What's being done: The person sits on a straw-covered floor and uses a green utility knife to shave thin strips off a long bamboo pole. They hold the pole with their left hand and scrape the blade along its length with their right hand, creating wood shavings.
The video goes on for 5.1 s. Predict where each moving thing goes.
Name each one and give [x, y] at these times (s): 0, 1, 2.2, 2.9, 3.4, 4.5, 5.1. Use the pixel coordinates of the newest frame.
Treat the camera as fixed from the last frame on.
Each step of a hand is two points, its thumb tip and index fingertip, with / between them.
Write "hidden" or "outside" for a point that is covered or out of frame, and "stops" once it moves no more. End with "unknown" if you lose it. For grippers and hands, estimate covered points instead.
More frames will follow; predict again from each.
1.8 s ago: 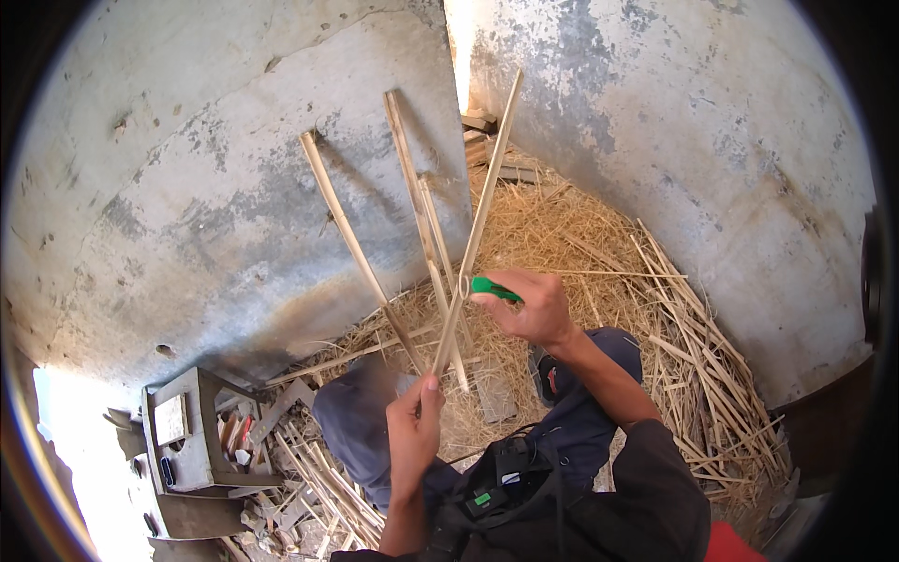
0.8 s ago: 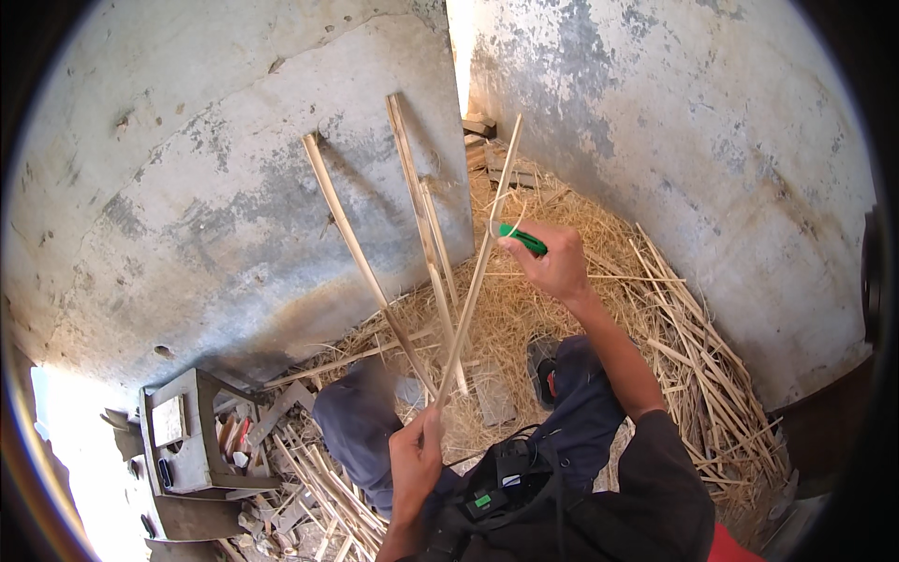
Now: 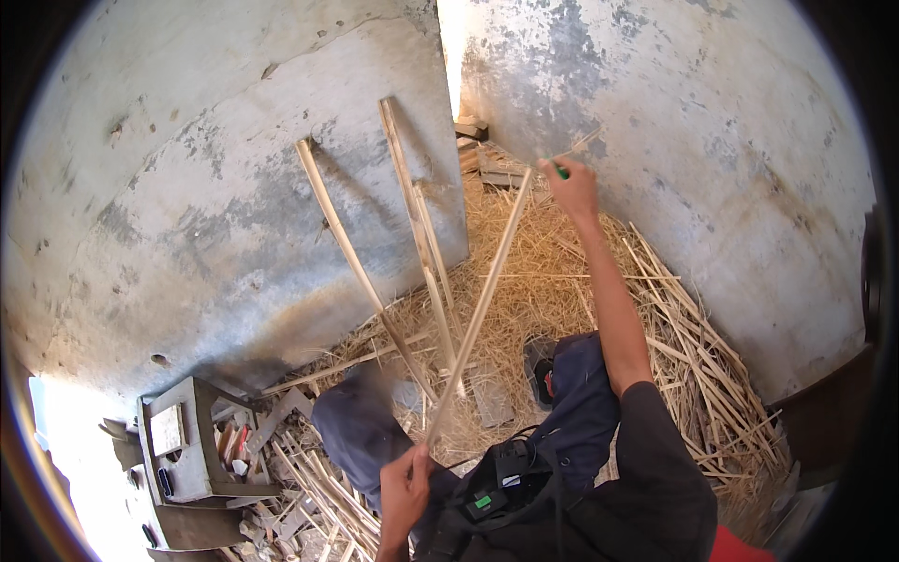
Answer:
long split bamboo strip: [485, 301] [496, 264] [450, 198] [453, 198] [456, 198] [447, 203] [491, 247]
green utility knife: [560, 170] [541, 231] [478, 330] [472, 333] [475, 326] [469, 328] [533, 230]
left hand: [423, 446]/[432, 442] [438, 412]/[460, 410] [421, 387]/[435, 391] [428, 386]/[440, 390] [426, 389]/[436, 392] [424, 395]/[435, 402] [443, 431]/[450, 442]
right hand: [539, 164]/[545, 167] [516, 220]/[509, 222] [465, 349]/[469, 321] [458, 354]/[468, 325] [461, 344]/[472, 319] [458, 344]/[469, 315] [515, 231]/[521, 225]

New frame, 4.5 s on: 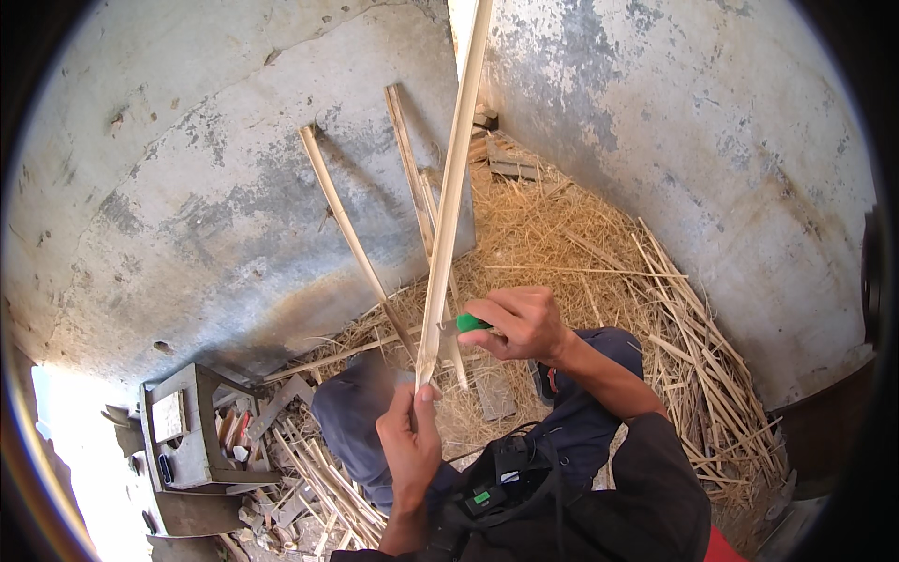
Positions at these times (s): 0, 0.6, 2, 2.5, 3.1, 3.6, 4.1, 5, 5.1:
long split bamboo strip: [451, 194] [496, 240] [482, 193] [460, 187] [464, 191] [477, 234] [487, 286] [487, 215] [485, 215]
green utility knife: [471, 323] [539, 223] [485, 316] [468, 329] [471, 328] [509, 261] [585, 192] [501, 279] [501, 280]
left hand: [423, 391]/[434, 397] [442, 426]/[448, 438] [448, 367]/[452, 365] [438, 360]/[446, 363] [437, 367]/[443, 369] [440, 395]/[442, 406] [436, 442]/[435, 447] [452, 375]/[453, 379] [450, 373]/[452, 377]
right hand: [458, 339]/[471, 310] [521, 224]/[527, 218] [470, 333]/[479, 308] [458, 347]/[468, 318] [460, 344]/[472, 315] [490, 270]/[501, 254] [573, 183]/[568, 191] [481, 291]/[479, 286] [482, 294]/[481, 286]

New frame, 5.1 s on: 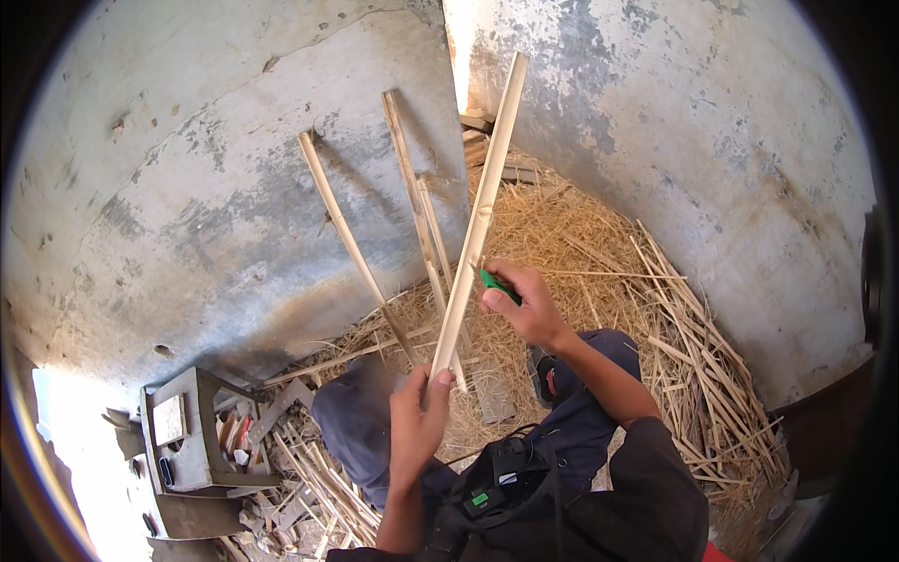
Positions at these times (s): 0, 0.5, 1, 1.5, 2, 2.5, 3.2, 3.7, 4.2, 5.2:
long split bamboo strip: [480, 219] [468, 207] [466, 214] [502, 287] [470, 238] [474, 248] [479, 293] [479, 308] [473, 308] [450, 233]
green utility knife: [496, 284] [474, 323] [477, 307] [571, 203] [493, 290] [507, 275] [540, 218] [554, 194] [550, 199] [472, 313]
left hand: [447, 376]/[449, 380] [440, 363]/[446, 376] [435, 365]/[438, 385] [452, 420]/[446, 424] [439, 393]/[430, 402] [442, 402]/[433, 416] [442, 431]/[434, 440] [438, 436]/[432, 451] [429, 436]/[423, 445] [428, 382]/[421, 400]
right hand: [478, 297]/[476, 290] [461, 339]/[468, 311] [466, 320]/[474, 296] [553, 198]/[552, 200] [480, 303]/[490, 282] [492, 287]/[501, 268] [525, 216]/[531, 208] [540, 188]/[544, 188] [532, 197]/[533, 203] [458, 328]/[466, 305]

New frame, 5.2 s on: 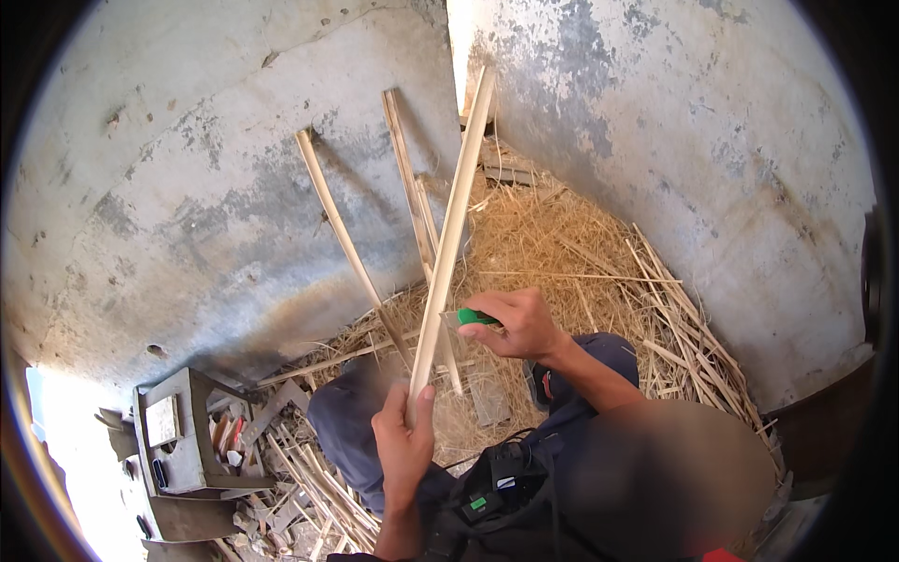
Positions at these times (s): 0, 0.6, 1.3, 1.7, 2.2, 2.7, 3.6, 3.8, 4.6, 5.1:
long split bamboo strip: [451, 236] [456, 238] [455, 244] [453, 252] [457, 266] [456, 277] [472, 322] [474, 320] [465, 266] [495, 255]
green utility knife: [473, 318] [478, 306] [479, 304] [481, 301] [493, 285] [496, 274] [543, 207] [551, 209] [507, 263] [517, 275]
left hand: [428, 387]/[420, 405] [432, 388]/[426, 402] [433, 393]/[427, 402] [431, 398]/[426, 410] [430, 407]/[427, 421] [429, 419]/[424, 433] [433, 451]/[428, 462] [433, 448]/[428, 460] [438, 409]/[440, 416] [455, 399]/[470, 395]
right hand: [459, 333]/[466, 309] [463, 324]/[472, 302] [466, 318]/[477, 298] [468, 313]/[480, 295] [477, 299]/[485, 281] [480, 285]/[490, 270] [529, 202]/[536, 201] [536, 202]/[531, 213] [496, 271]/[487, 257] [486, 285]/[476, 264]

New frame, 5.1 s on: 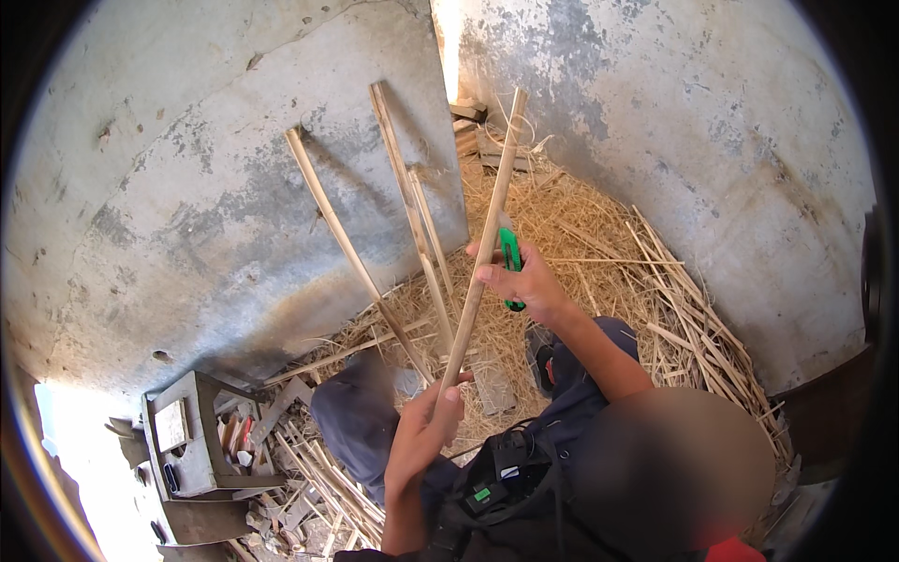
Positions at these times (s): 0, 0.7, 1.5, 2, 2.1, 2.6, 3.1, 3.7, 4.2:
long split bamboo strip: [487, 242] [482, 235] [456, 189] [450, 186] [450, 187] [448, 189] [445, 189] [458, 198] [495, 235]
green utility knife: [511, 261] [520, 251] [478, 302] [461, 330] [461, 330] [473, 314] [464, 325] [474, 306] [536, 239]
left hand: [453, 389]/[469, 385] [427, 387]/[429, 373] [433, 360]/[422, 336] [436, 351]/[426, 333] [436, 352]/[425, 334] [439, 355]/[421, 338] [441, 355]/[419, 340] [444, 368]/[423, 355] [458, 400]/[440, 389]
right hand: [479, 272]/[470, 252] [494, 244]/[481, 227] [465, 314]/[467, 293] [450, 347]/[452, 319] [450, 347]/[452, 319] [457, 331]/[462, 306] [454, 340]/[457, 311] [461, 321]/[468, 295] [515, 241]/[516, 230]

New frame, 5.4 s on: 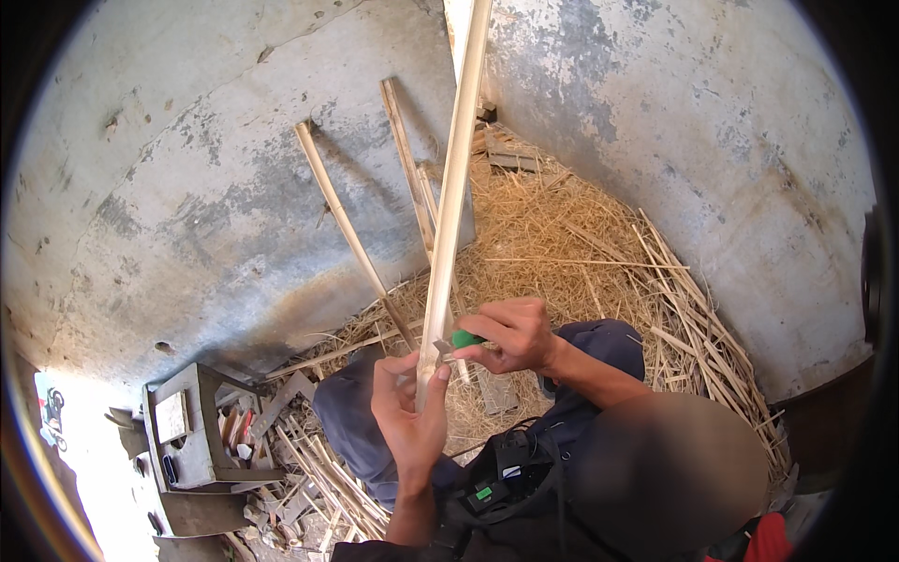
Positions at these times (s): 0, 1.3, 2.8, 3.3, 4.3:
long split bamboo strip: [452, 197] [500, 242] [467, 189] [464, 193] [467, 230]
green utility knife: [465, 340] [529, 254] [478, 311] [478, 307] [495, 270]
left hand: [442, 369]/[420, 359] [458, 413]/[436, 401] [439, 363]/[441, 365] [435, 373]/[436, 376] [434, 403]/[436, 410]
right hand: [453, 356]/[464, 328] [506, 258]/[511, 251] [465, 329]/[474, 302] [465, 323]/[474, 298] [487, 274]/[494, 258]

